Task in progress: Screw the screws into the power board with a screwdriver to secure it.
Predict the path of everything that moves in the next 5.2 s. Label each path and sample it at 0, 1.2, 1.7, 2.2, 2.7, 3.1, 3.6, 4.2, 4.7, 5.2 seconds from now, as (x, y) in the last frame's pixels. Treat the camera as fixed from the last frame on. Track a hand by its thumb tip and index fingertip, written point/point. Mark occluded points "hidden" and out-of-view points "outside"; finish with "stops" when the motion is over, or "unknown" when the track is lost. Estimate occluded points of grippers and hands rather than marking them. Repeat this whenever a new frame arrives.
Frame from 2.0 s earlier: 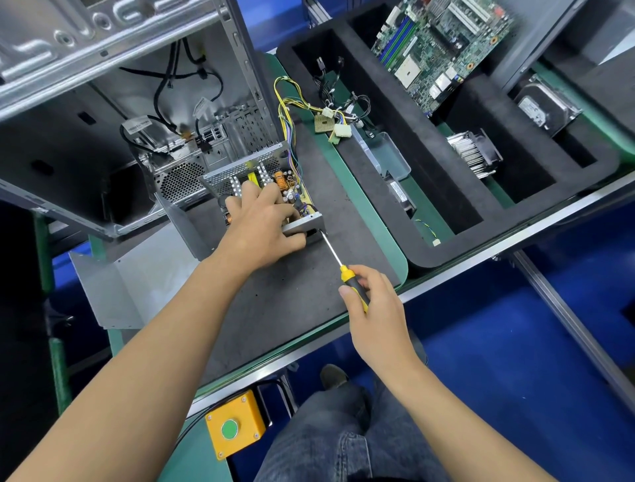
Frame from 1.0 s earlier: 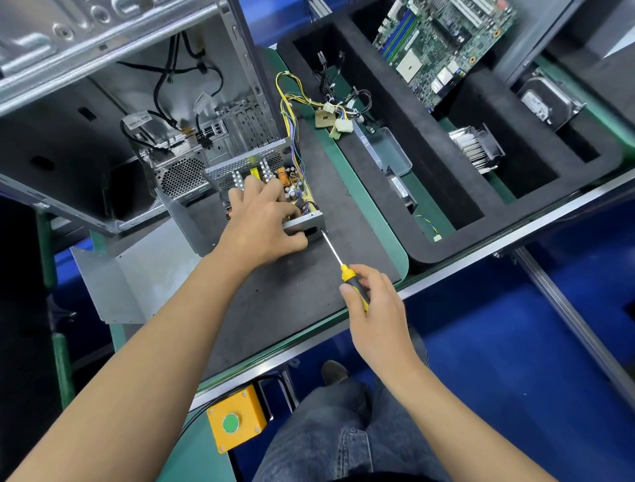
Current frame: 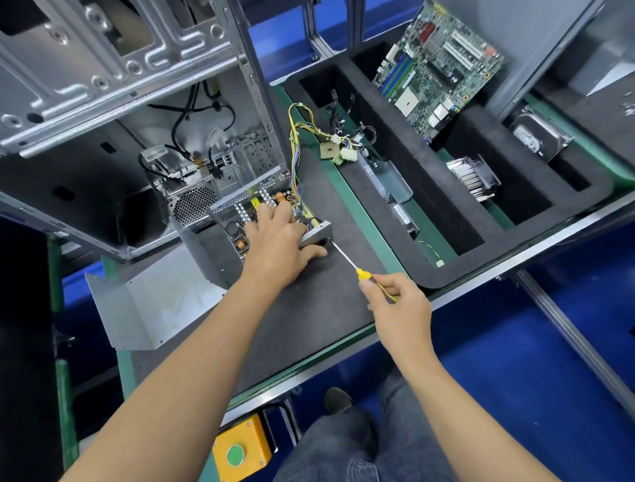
yellow and black screwdriver: (363, 275) (365, 267) (364, 268) (364, 268) (365, 269) (367, 267) (366, 268) (361, 271) (362, 271) (389, 270)
left hand: (327, 245)/(299, 235) (327, 241)/(302, 229) (327, 242)/(302, 231) (327, 243)/(301, 234) (326, 243)/(302, 232) (327, 243)/(303, 230) (327, 243)/(302, 232) (328, 243)/(301, 230) (328, 243)/(303, 229) (269, 204)/(279, 194)
right hand: (365, 281)/(367, 285) (369, 281)/(375, 277) (376, 268)/(366, 276) (385, 269)/(370, 290) (366, 280)/(377, 275) (380, 272)/(374, 282) (367, 282)/(374, 279) (361, 281)/(368, 278) (373, 274)/(366, 281) (401, 276)/(390, 296)

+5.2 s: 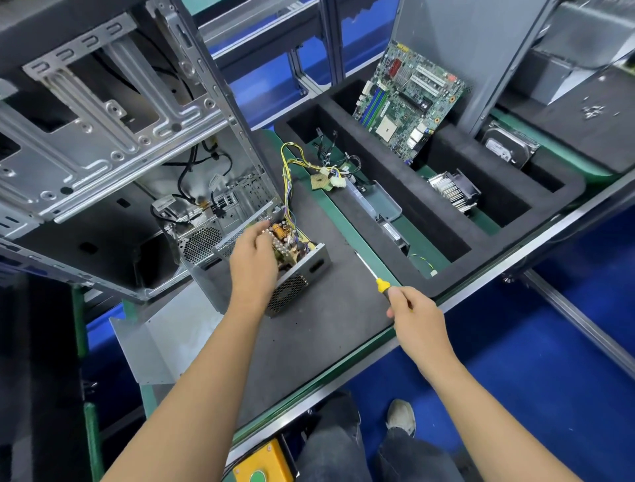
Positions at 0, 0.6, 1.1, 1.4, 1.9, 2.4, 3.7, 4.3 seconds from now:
yellow and black screwdriver: (382, 285) (369, 305) (360, 313) (357, 315) (353, 314) (351, 320) (344, 306) (343, 305)
small silver screw: hidden hidden (315, 302) (314, 306) (310, 302) (310, 301) (308, 276) (311, 276)
left hand: (267, 237)/(275, 227) (311, 305)/(315, 309) (310, 309)/(315, 304) (307, 308)/(318, 304) (306, 304)/(316, 299) (306, 301)/(318, 298) (294, 275)/(309, 255) (296, 275)/(311, 253)
right hand: (394, 289)/(386, 309) (379, 305)/(373, 314) (368, 313)/(361, 315) (367, 315)/(359, 319) (363, 313)/(354, 317) (361, 311)/(372, 344) (354, 304)/(360, 336) (343, 310)/(346, 316)

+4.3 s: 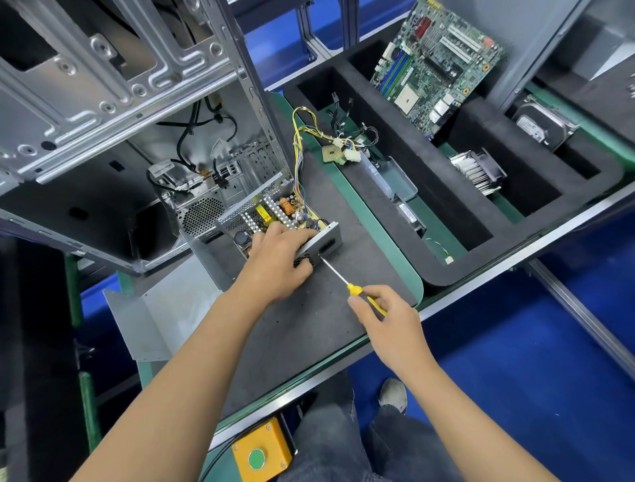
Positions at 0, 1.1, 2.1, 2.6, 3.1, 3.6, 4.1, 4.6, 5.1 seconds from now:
left hand: (305, 255)/(322, 232) (306, 257)/(316, 243) (307, 257)/(318, 243) (305, 256)/(311, 251) (305, 258)/(319, 225) stops
right hand: (354, 295)/(356, 301) (349, 305)/(359, 293) (363, 289)/(361, 299) (357, 291)/(356, 287) (370, 292)/(363, 302) (355, 304)/(362, 299) (354, 294)/(356, 292) (359, 298)/(352, 308) (335, 302)/(351, 291)

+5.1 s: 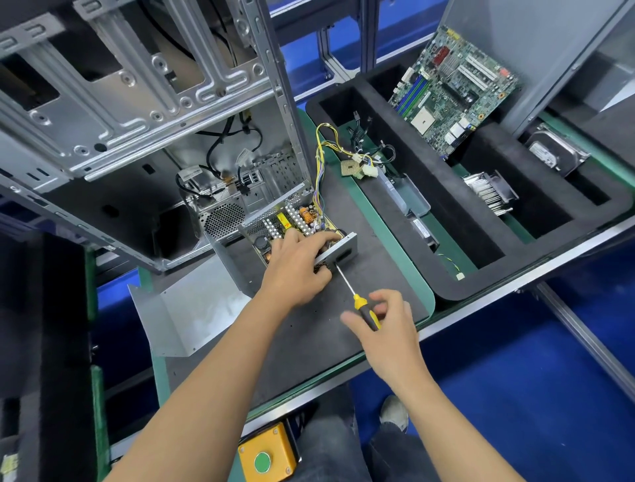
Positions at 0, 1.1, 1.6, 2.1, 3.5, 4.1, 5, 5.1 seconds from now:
yellow and black screwdriver: (359, 301) (365, 296) (365, 308) (269, 337) (327, 296) (354, 255) (349, 250) (349, 249)
open power supply unit with wires: (299, 236) (298, 237) (294, 248) (294, 248) (294, 248) (297, 241) stops
small silver screw: hidden hidden hidden hidden (310, 311) (329, 274) (324, 267) hidden
left hand: (322, 265)/(339, 234) (330, 268)/(337, 235) (176, 349)/(187, 350) (238, 343)/(236, 340) (298, 304)/(312, 309) (321, 275)/(296, 257) (315, 270)/(301, 251) (315, 271)/(302, 251)
right hand: (350, 310)/(366, 300) (363, 301)/(376, 325) (351, 309)/(376, 329) (261, 342)/(278, 350) (315, 312)/(315, 312) (336, 269)/(335, 267) (329, 264)/(328, 265) (330, 262)/(328, 263)

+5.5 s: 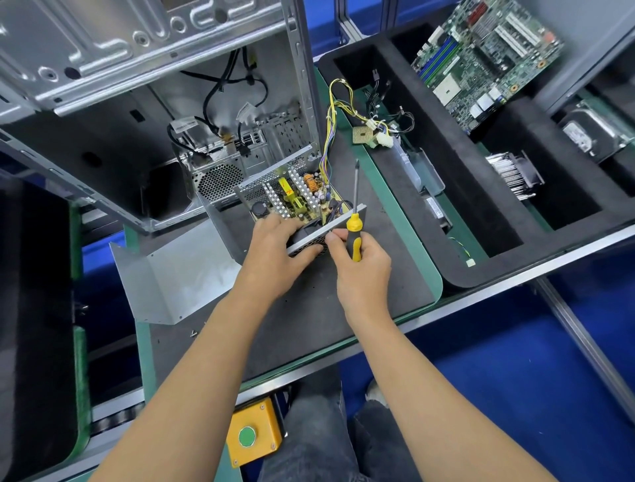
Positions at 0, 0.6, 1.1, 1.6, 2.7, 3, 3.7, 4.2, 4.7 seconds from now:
yellow and black screwdriver: (354, 222) (349, 217) (352, 218) (351, 220) (353, 221) (351, 216) (359, 126) (368, 116) (338, 129)
open power supply unit with wires: (300, 207) (300, 208) (299, 208) (298, 207) (300, 209) (300, 206) (334, 223) (317, 216) (311, 215)
small silver screw: hidden hidden hidden hidden hidden hidden (317, 186) (296, 184) (292, 182)
left hand: (318, 244)/(303, 222) (318, 232)/(325, 223) (322, 228)/(327, 222) (326, 227)/(328, 219) (322, 239)/(311, 217) (324, 234)/(313, 227) (325, 208)/(331, 216) (306, 204)/(316, 210) (299, 205)/(309, 209)
right hand: (333, 231)/(331, 236) (329, 227)/(329, 230) (333, 226)/(327, 232) (334, 227)/(329, 235) (333, 231)/(329, 235) (334, 224)/(331, 234) (348, 161)/(341, 157) (415, 69)/(375, 107) (363, 74)/(359, 103)

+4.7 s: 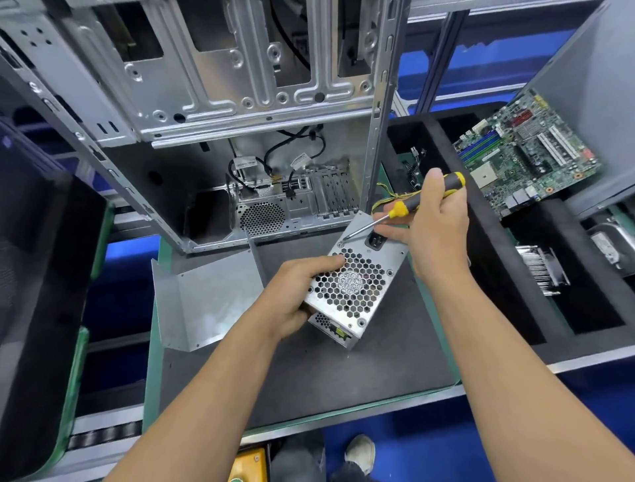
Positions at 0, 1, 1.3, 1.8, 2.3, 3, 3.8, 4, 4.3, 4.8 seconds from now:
yellow and black screwdriver: (400, 209) (377, 198) (354, 201) (358, 197) (357, 200) (357, 204) (432, 234) (425, 306) (404, 350) (432, 345)
open power supply unit with wires: (353, 277) (355, 279) (355, 278) (357, 278) (359, 280) (355, 278) (361, 284) (355, 291) (341, 294) (333, 290)
left hand: (345, 266)/(352, 270) (346, 266)/(352, 269) (344, 264)/(350, 267) (347, 264)/(352, 268) (350, 265)/(353, 270) (348, 263)/(351, 267) (364, 267)/(358, 272) (365, 283)/(352, 280) (352, 322)/(344, 308) (304, 290)/(308, 277)
right hand: (434, 169)/(425, 191) (390, 152)/(401, 170) (321, 178)/(359, 154) (346, 194)/(352, 183) (351, 186)/(378, 176) (349, 174)/(362, 175) (448, 231)/(456, 231) (437, 319)/(452, 323) (387, 359)/(409, 364) (412, 344)/(427, 372)

